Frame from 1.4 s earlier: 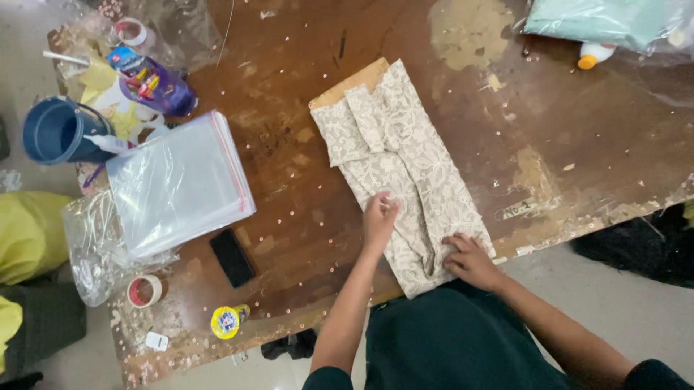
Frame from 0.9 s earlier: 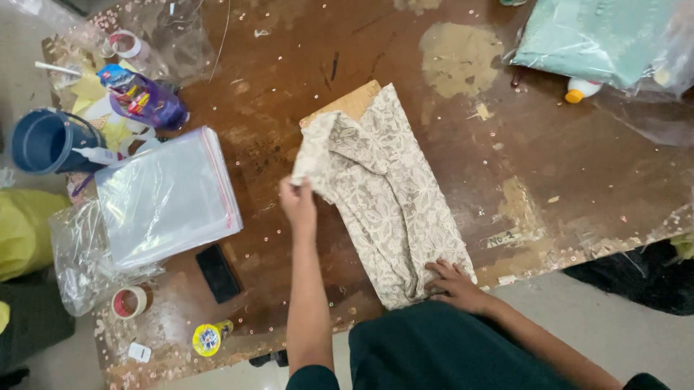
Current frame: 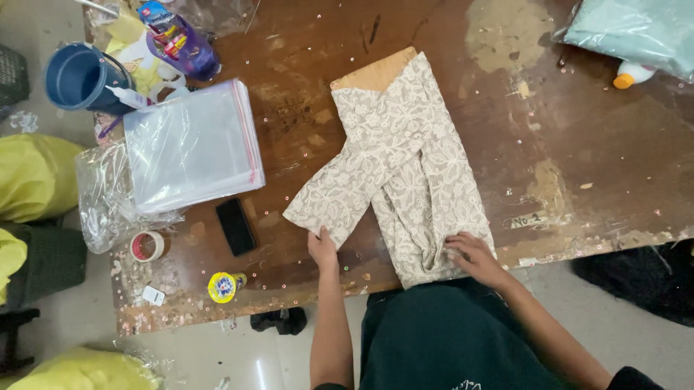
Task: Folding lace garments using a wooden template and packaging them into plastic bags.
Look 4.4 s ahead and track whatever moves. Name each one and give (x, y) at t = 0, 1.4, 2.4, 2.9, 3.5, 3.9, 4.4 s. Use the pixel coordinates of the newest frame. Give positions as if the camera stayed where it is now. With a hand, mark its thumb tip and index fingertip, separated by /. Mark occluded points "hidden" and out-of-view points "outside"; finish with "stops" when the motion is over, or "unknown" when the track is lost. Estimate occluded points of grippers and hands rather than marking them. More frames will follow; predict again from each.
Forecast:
beige lace garment: (410, 173) (410, 145) (400, 170) (399, 168) (390, 115) (386, 108) (386, 130)
left hand: (322, 227)/(315, 224) (476, 142)/(481, 117) (344, 230)/(348, 207) (363, 234)/(383, 215) (339, 150)/(340, 152) (333, 132)/(329, 138) (340, 152)/(328, 143)
right hand: (449, 256)/(444, 247) (413, 168)/(412, 155) (489, 200)/(486, 180) (445, 196)/(425, 178) (431, 123)/(437, 134) (420, 109)/(432, 116) (420, 136)/(424, 116)

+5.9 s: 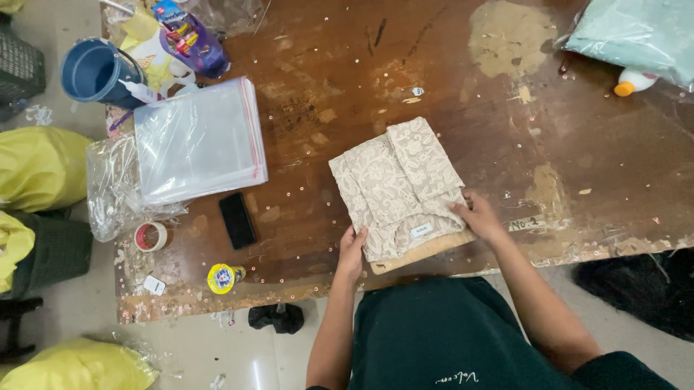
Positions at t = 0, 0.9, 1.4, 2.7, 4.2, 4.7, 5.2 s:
beige lace garment: (397, 186) (401, 187) (399, 188) (415, 188) (417, 179) (398, 178) (391, 167)
wooden template board: (425, 250) (434, 247) (427, 250) (542, 270) (564, 127) stops
left hand: (366, 227)/(363, 218) (367, 223)/(363, 216) (372, 226)/(357, 224) (391, 234)/(385, 229) (419, 226)/(415, 209) (278, 169)/(277, 163) (240, 159)/(240, 159)
right hand: (448, 205)/(456, 199) (449, 199)/(445, 198) (450, 205)/(447, 177) (583, 321)/(575, 318) (398, 195)/(424, 175) (385, 187)/(409, 170) (379, 183)/(404, 166)

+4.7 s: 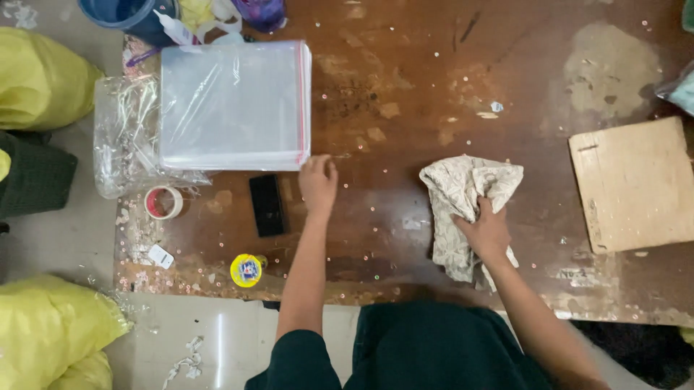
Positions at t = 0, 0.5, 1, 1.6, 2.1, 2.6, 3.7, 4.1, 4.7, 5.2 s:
beige lace garment: (468, 208) (461, 194) (508, 234) (545, 258) (528, 263) (525, 273) (498, 238) (515, 232) (492, 204) (504, 231)
clear plastic bag: hidden (234, 103) (401, 186) (414, 204) (432, 196) (463, 211) (500, 195) (512, 211) (497, 205) (508, 234)
left hand: (330, 165)/(330, 158) (284, 141)/(284, 142) (432, 257)/(430, 255) (477, 246)/(471, 219) (470, 216)/(484, 209) (512, 269)/(520, 264) (486, 215)/(488, 213) (468, 239)/(443, 221) (554, 307)/(565, 295) (493, 272)/(482, 272)
right hand: (453, 216)/(480, 201) (444, 209)/(473, 194) (498, 244)/(520, 233) (535, 264)/(558, 255) (528, 287)/(533, 262) (510, 281)/(512, 258) (506, 237)/(511, 217) (507, 248)/(521, 227) (472, 222)/(492, 202) (493, 234)/(509, 210)

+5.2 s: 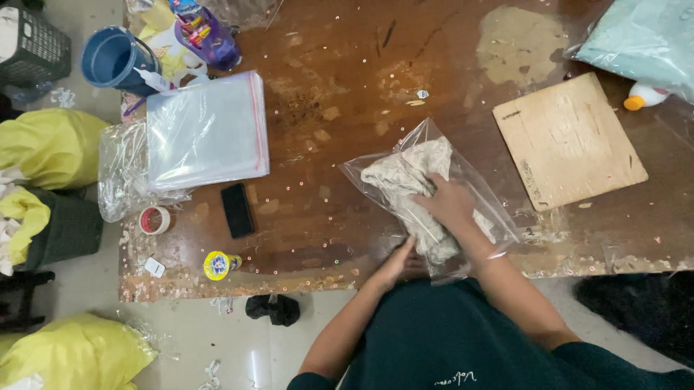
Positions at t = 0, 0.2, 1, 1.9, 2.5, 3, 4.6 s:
beige lace garment: (421, 193) (414, 191) (433, 200) (430, 197) (430, 204) (429, 196) (382, 161)
clear plastic bag: (425, 195) (411, 186) (425, 191) (424, 192) (425, 198) (426, 190) (385, 165)
left hand: (411, 229)/(417, 236) (377, 212)/(367, 203) (410, 185)/(408, 166) (416, 181)/(409, 168) (441, 223)/(440, 198) (468, 252)/(476, 239) (410, 212)/(395, 197)
right hand: (408, 195)/(425, 174) (403, 202)/(419, 172) (439, 226)/(413, 222) (438, 219)/(454, 196) (440, 248)/(444, 220) (448, 246)/(442, 221) (407, 202)/(415, 174)

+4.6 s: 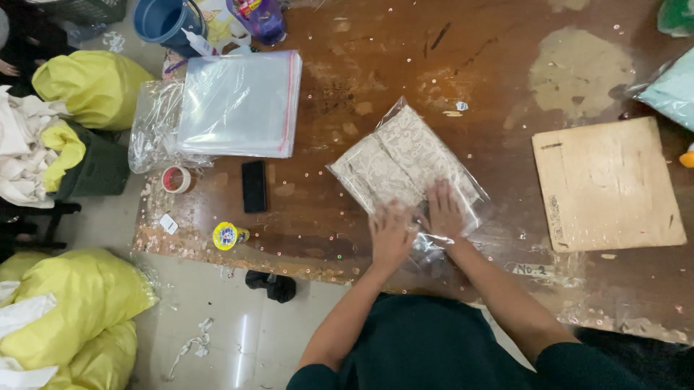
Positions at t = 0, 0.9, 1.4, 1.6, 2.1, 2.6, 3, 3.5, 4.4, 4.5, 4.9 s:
beige lace garment: (403, 171) (437, 185) (436, 161) (429, 172) (431, 176) (427, 176) (432, 174) (425, 171) (412, 158) (411, 161) (414, 170)
clear plastic bag: (407, 175) (438, 185) (435, 168) (429, 177) (430, 181) (427, 181) (431, 181) (424, 178) (413, 166) (411, 169) (414, 175)
left hand: (420, 229)/(409, 210) (454, 243)/(451, 211) (382, 229)/(392, 202) (391, 238)/(397, 214) (432, 257)/(431, 243) (446, 253)/(436, 230) (425, 261)/(426, 239) (396, 238)/(379, 227) (371, 230)/(361, 210) (376, 233)/(365, 216) (383, 245)/(387, 237)
right hand: (421, 217)/(435, 190) (435, 247)/(418, 249) (453, 226)/(474, 215) (442, 252)/(456, 234) (421, 221)/(419, 191) (422, 228)/(414, 208) (414, 227)/(415, 209) (397, 225)/(404, 196) (392, 222)/(393, 196) (400, 219)/(415, 193) (397, 247)/(400, 227)

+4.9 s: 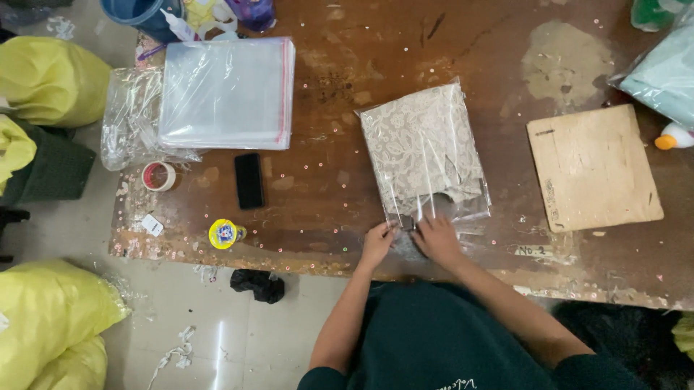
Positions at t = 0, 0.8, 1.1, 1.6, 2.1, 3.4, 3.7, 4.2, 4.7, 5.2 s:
beige lace garment: (423, 152) (434, 154) (437, 156) (418, 157) (420, 158) (415, 163) (414, 163) (426, 149) (434, 162) (438, 66)
clear plastic bag: (424, 157) (439, 157) (442, 159) (418, 164) (420, 165) (415, 163) (414, 163) (426, 149) (434, 162) (438, 66)
thin adhesive backing strip: hidden hidden hidden (511, 221) hidden hidden (506, 171) (506, 171) hidden hidden
left hand: (395, 229)/(396, 221) (388, 216)/(392, 221) (436, 230)/(433, 235) (373, 210)/(376, 220) (362, 212)/(361, 197) (372, 202)/(359, 205) (371, 205)/(358, 204) (448, 207)/(437, 183) (419, 219)/(419, 198) (391, 199)/(398, 179)
right hand: (411, 230)/(413, 209) (455, 237)/(458, 239) (450, 243)/(452, 243) (553, 224)/(551, 225) (546, 222)/(554, 212) (474, 199)/(481, 202) (487, 204)/(508, 188) (434, 213)/(446, 185) (437, 232)/(433, 227) (418, 122)/(406, 112)

